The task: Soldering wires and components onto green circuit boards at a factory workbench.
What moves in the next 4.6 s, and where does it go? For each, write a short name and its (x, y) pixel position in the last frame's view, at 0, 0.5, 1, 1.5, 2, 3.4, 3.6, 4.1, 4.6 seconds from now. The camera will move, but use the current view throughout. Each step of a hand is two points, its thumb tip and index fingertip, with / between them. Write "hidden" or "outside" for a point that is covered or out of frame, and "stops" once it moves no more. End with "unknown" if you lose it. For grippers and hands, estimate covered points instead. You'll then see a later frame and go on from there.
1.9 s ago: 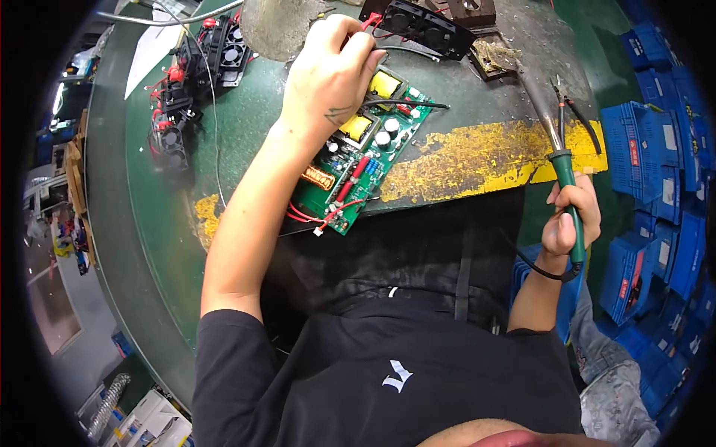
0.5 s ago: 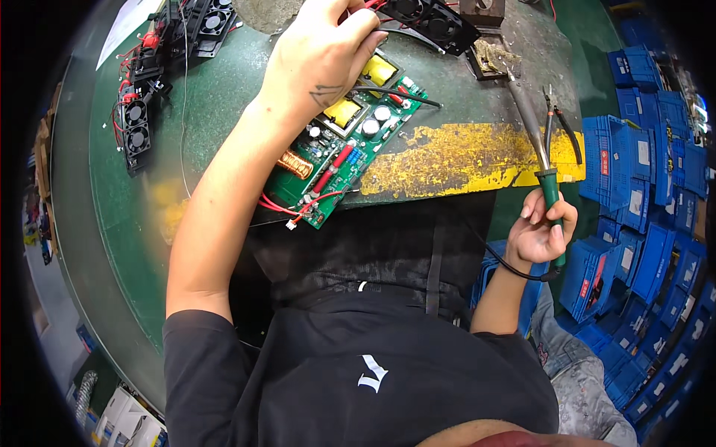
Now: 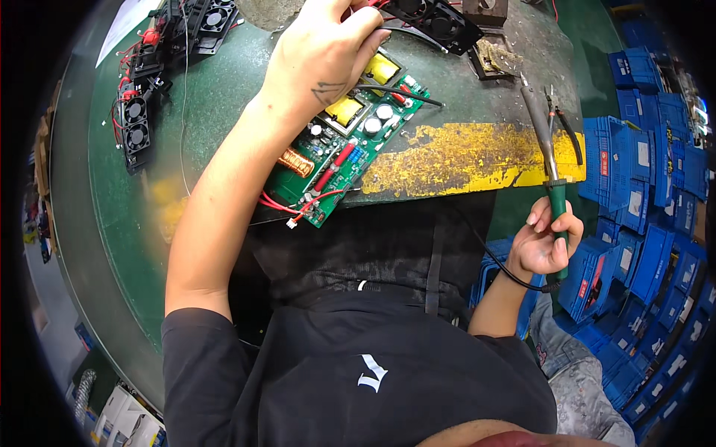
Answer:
green-handled soldering iron: (553, 177) (548, 175) (537, 166) (537, 170) (539, 179) (556, 206) (554, 202) (552, 194) (549, 191)
black dual-fan panel: (433, 19) (440, 21) (433, 21) (438, 24) (437, 23) (434, 38) (425, 66) (406, 71) (406, 71)
silver solder wire: (186, 95) (186, 95) (186, 95) (186, 95) (186, 95) (186, 95) (186, 95) (186, 95) (157, 150)
left hand: (391, 35)/(389, 20) (385, 36)/(388, 18) (394, 33)/(393, 17) (388, 34)/(385, 21) (385, 35)/(382, 22) (357, 48)/(356, 36) (351, 63)/(361, 48) (204, 218)/(204, 190) (153, 234)/(151, 219)
right hand: (561, 240)/(554, 223) (559, 236)/(550, 220) (543, 226)/(549, 192) (532, 224)/(553, 197) (533, 235)/(546, 212) (570, 285)/(571, 243) (587, 288)/(576, 239) (579, 258)/(575, 225) (583, 256)/(574, 218)

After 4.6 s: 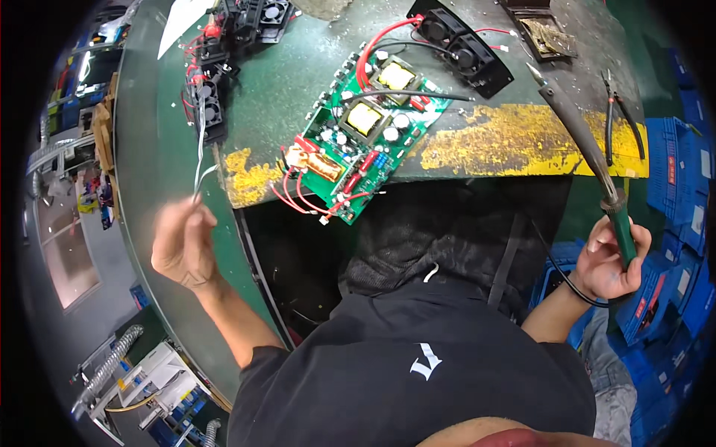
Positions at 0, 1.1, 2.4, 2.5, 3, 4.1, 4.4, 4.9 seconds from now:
green-handled soldering iron: (609, 190) (545, 200) (541, 197) (542, 197) (552, 205) (549, 198) (549, 198) (585, 210)
silver solder wire: (201, 140) (316, 69) (314, 72) (312, 72) (315, 73) (325, 69) (317, 69) (217, 95)
left hand: (207, 209)/(206, 196) (421, 126)/(428, 106) (417, 124)/(431, 107) (416, 122)/(431, 106) (419, 123)/(434, 106) (426, 125)/(442, 105) (424, 132)/(433, 110) (260, 166)/(260, 157)
right hand: (638, 271)/(633, 224) (594, 284)/(583, 237) (586, 280)/(577, 237) (586, 281)/(577, 236) (594, 294)/(585, 246) (596, 282)/(584, 235) (597, 284)/(584, 238) (614, 295)/(608, 249)

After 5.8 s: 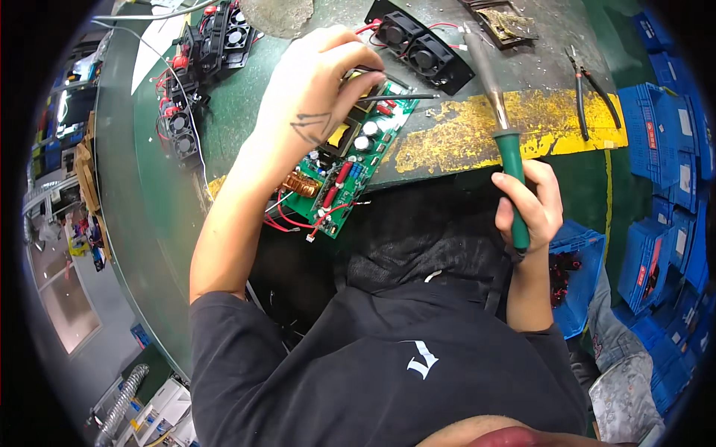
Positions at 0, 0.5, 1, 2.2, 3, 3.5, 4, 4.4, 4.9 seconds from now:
green-handled soldering iron: (506, 134) (452, 97) (487, 100) (503, 162) (490, 165) stops
black dual-fan panel: (416, 47) (401, 47) (401, 46) (401, 50) stops
left hand: (380, 78)/(374, 64) (393, 91)/(383, 75) (397, 84)/(388, 66) (394, 76)/(405, 51) (381, 86)/(397, 54) (391, 75)/(390, 64) (396, 82)/(387, 76) (394, 80)/(385, 74) (396, 82)/(395, 70)
right hand: (499, 195)/(502, 172) (455, 157)/(443, 139) (481, 165)/(481, 148) (569, 228)/(543, 204) (536, 231)/(516, 213) (535, 230)/(519, 215) (542, 229)/(523, 213) (555, 228)/(530, 214) (547, 223)/(522, 211)

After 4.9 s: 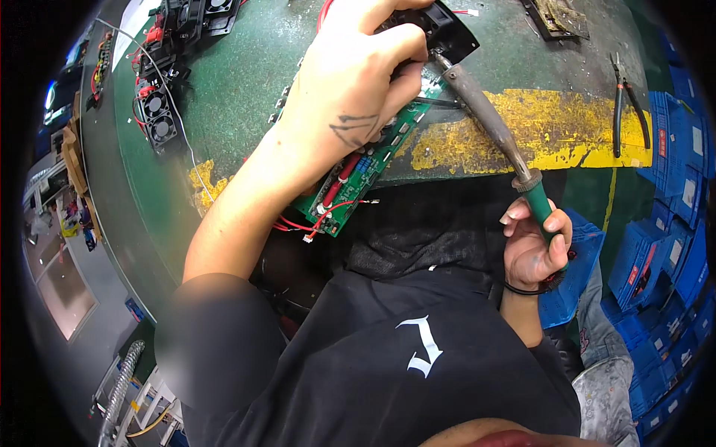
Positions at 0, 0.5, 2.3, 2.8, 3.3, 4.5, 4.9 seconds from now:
green-handled soldering iron: (519, 168) (521, 166) (579, 165) (580, 168) (584, 172) (592, 176) (573, 184)
right hand: (566, 240)/(543, 222) (570, 234)/(549, 220) (608, 228)/(602, 214) (603, 222)/(600, 211) (604, 225)/(600, 217) (609, 230)/(606, 224) (608, 244)/(598, 239)

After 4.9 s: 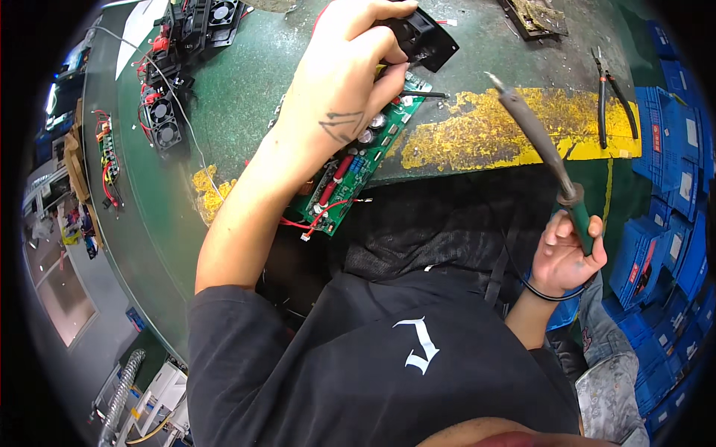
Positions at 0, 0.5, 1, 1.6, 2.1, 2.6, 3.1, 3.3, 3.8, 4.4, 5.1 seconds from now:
green-handled soldering iron: (563, 179) (516, 163) (511, 163) (509, 165) (497, 174) (508, 172) (508, 170) (504, 169) (518, 178) (579, 170) (583, 181)
black dual-fan panel: (417, 34) (413, 32) (417, 32) (420, 33) (416, 33) (419, 33) (423, 33) (417, 33) (416, 32) (422, 38) (403, 24)
left hand: (417, 59)/(405, 51) (402, 47)/(412, 15) (411, 54)/(416, 39) (406, 60)/(421, 29) (399, 55)/(410, 29) (411, 62)/(404, 53) (400, 76)/(407, 49) (403, 59)/(406, 38) (405, 61)/(396, 51) (417, 70)/(408, 58) (398, 68)/(397, 59)
right hand: (602, 235)/(591, 231) (574, 227)/(551, 214) (565, 237)/(543, 217) (560, 244)/(538, 219) (530, 263)/(516, 235) (546, 259)/(529, 232) (551, 253)/(531, 229) (549, 256)/(529, 229) (563, 268)/(542, 241) (611, 245)/(597, 230) (606, 262)/(595, 243)

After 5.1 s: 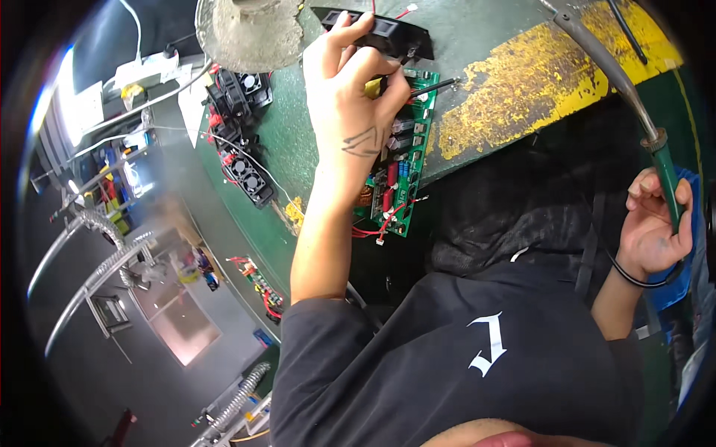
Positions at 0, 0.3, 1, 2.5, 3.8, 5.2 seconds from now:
green-handled soldering iron: (642, 116) (643, 122) (639, 120) (629, 116) (608, 130) (548, 113)
left hand: (400, 72)/(393, 66) (393, 71)/(386, 66) (395, 73)/(391, 65) (388, 56)/(386, 49) (400, 70)/(399, 61) (397, 74)/(394, 66)
right hand: (692, 216)/(675, 193) (690, 220)/(673, 197) (689, 216)/(671, 196) (685, 210)/(666, 185) (678, 218)/(651, 196) (642, 178)/(608, 163)

